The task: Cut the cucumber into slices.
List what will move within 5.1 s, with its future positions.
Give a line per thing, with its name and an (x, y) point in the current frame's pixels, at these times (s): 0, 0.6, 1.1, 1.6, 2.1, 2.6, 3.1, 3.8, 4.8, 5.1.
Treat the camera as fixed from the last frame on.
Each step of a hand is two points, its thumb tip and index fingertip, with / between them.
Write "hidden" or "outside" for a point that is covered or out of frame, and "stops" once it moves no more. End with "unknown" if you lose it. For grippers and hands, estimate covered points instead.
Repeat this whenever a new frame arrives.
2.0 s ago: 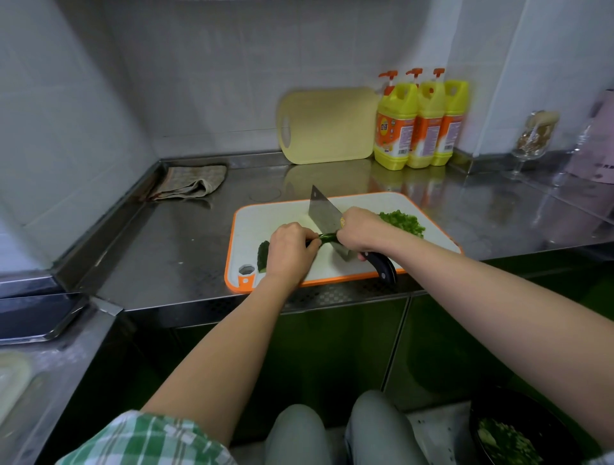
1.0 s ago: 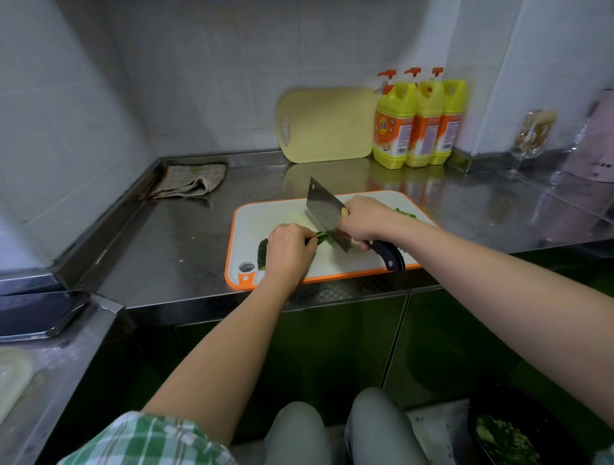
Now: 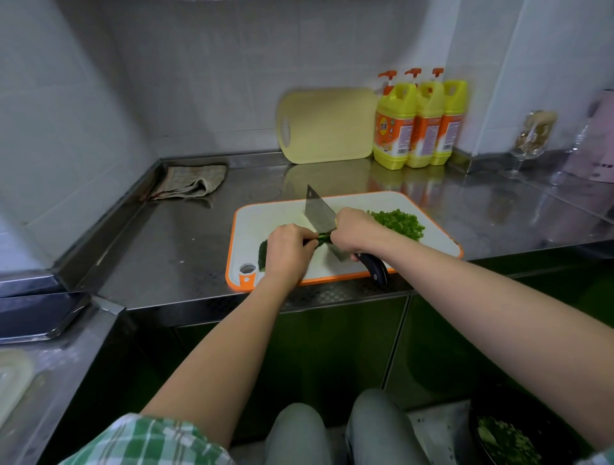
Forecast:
cleaver with black handle: (324, 220) (330, 218) (329, 208) (322, 218) (324, 219) (324, 219) (324, 211) (322, 210) (318, 222) (316, 216)
left hand: (315, 237)/(317, 234) (309, 235)/(309, 231) (309, 239)/(310, 234) (309, 239)/(311, 235) (307, 239)/(309, 235) (308, 239)/(309, 234) (307, 239)/(308, 233) (305, 238)/(307, 233) (302, 238)/(306, 235) (302, 241)/(306, 239)
right hand: (346, 244)/(341, 243) (352, 229)/(350, 238) (346, 220)/(346, 228) (341, 241)/(339, 243) (348, 235)/(346, 242) (345, 228)/(345, 236) (342, 226)/(343, 233) (338, 223)/(341, 232) (339, 232)/(337, 241) (334, 235)/(331, 240)

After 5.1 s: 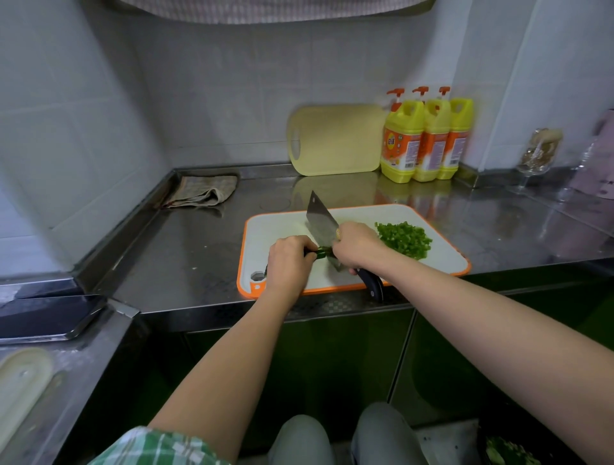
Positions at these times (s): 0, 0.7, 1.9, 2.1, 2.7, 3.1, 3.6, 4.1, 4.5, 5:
cleaver with black handle: (326, 226) (328, 229) (322, 234) (331, 232) (331, 233) (337, 232) (339, 225) (330, 231) (335, 231) (333, 227)
left hand: (311, 251)/(315, 249) (311, 252)/(314, 251) (308, 248)/(313, 249) (313, 251)/(316, 248) (318, 251)/(321, 249) (323, 249)/(328, 248) (325, 252)/(321, 240) (323, 251)/(321, 247) (321, 252)/(325, 250) (321, 252)/(318, 247)
right hand: (343, 245)/(340, 250) (343, 244)/(344, 249) (344, 257)/(341, 258) (348, 246)/(345, 250) (350, 252)/(348, 256) (356, 245)/(356, 255) (354, 238)/(356, 246) (348, 256)/(346, 260) (357, 242)/(355, 251) (351, 242)/(350, 249)

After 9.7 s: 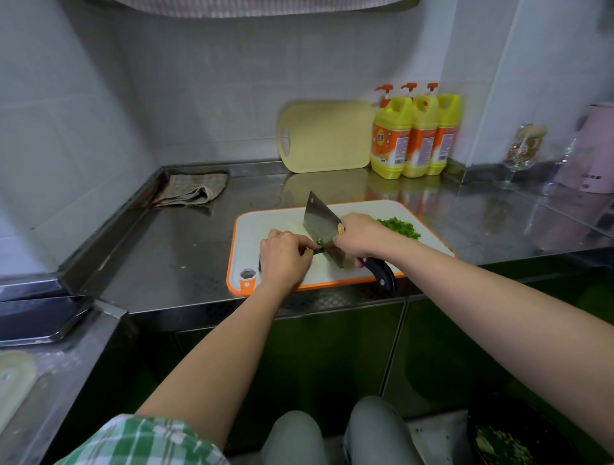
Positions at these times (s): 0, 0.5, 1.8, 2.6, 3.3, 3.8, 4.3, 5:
cleaver with black handle: (326, 225) (326, 219) (323, 229) (319, 231) (318, 225) (318, 230) (318, 233) (315, 236)
left hand: (307, 243)/(315, 241) (306, 246)/(309, 243) (307, 244)/(305, 250) (304, 244)/(305, 249) (309, 245)/(305, 249) (310, 244)/(306, 248) (310, 244)/(306, 248) (289, 247)/(294, 238)
right hand: (345, 236)/(346, 246) (341, 235)/(344, 243) (344, 239)/(344, 249) (337, 247)/(335, 254) (336, 243)/(335, 250) (336, 246)/(336, 253) (339, 244)/(339, 253) (332, 249)/(330, 255)

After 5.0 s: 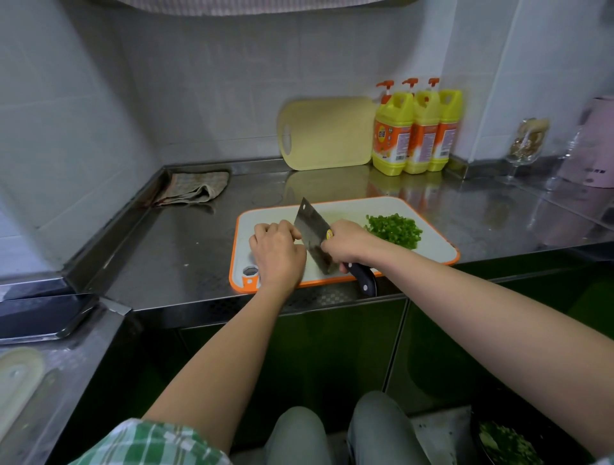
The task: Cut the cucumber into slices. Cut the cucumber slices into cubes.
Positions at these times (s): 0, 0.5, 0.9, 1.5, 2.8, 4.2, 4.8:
cleaver with black handle: (317, 233) (341, 211) (351, 215) (334, 230) (297, 232) (354, 183) (377, 186)
bunch of cucumber strips: hidden hidden hidden hidden hidden (329, 234) (340, 212)
left hand: (291, 244)/(296, 235) (297, 230)/(305, 229) (326, 233)/(329, 216) (323, 202)/(329, 228) (287, 224)/(302, 231) (319, 229)/(327, 226) (327, 211)/(331, 213)
right hand: (334, 245)/(332, 251) (352, 210)/(351, 232) (367, 209)/(360, 227) (327, 226)/(333, 235) (307, 224)/(304, 213) (362, 194)/(363, 203) (384, 195)/(378, 206)

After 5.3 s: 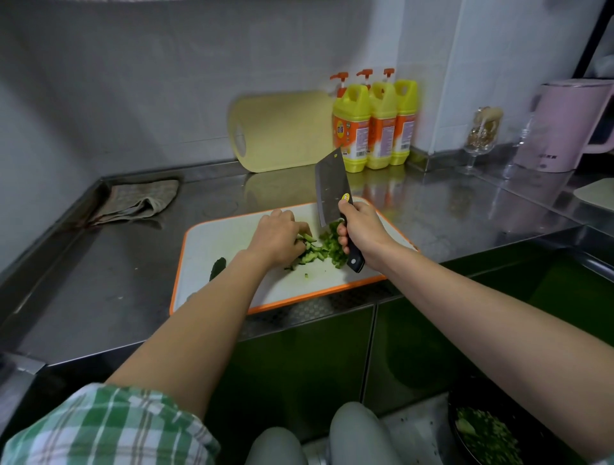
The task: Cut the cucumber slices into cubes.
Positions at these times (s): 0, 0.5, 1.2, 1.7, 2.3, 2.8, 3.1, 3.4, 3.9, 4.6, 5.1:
cleaver with black handle: (334, 192) (332, 193) (329, 191) (273, 247) (309, 240) (308, 239) (311, 236) (299, 238) (295, 236) (305, 241) (298, 243)
bunch of cucumber strips: (306, 238) (304, 233) (292, 211) (236, 211) (262, 228) (269, 237) (279, 251) (277, 255) (281, 251) (286, 259) (282, 264)
left hand: (304, 237)/(310, 229) (302, 236)/(303, 225) (285, 212)/(278, 220) (237, 219)/(232, 225) (256, 234)/(252, 240) (262, 242)/(261, 248) (266, 251)/(268, 266) (263, 250)/(268, 252) (270, 253)/(274, 246) (276, 256)/(277, 254) (273, 261)/(274, 259)
right hand: (342, 200)/(337, 212) (340, 201)/(335, 213) (338, 201)/(334, 214) (285, 247)/(284, 259) (323, 243)/(321, 256) (323, 242)/(324, 253) (324, 237)/(323, 249) (318, 248)/(318, 258) (318, 249)/(319, 259) (321, 249)/(326, 256) (319, 250)/(319, 257)

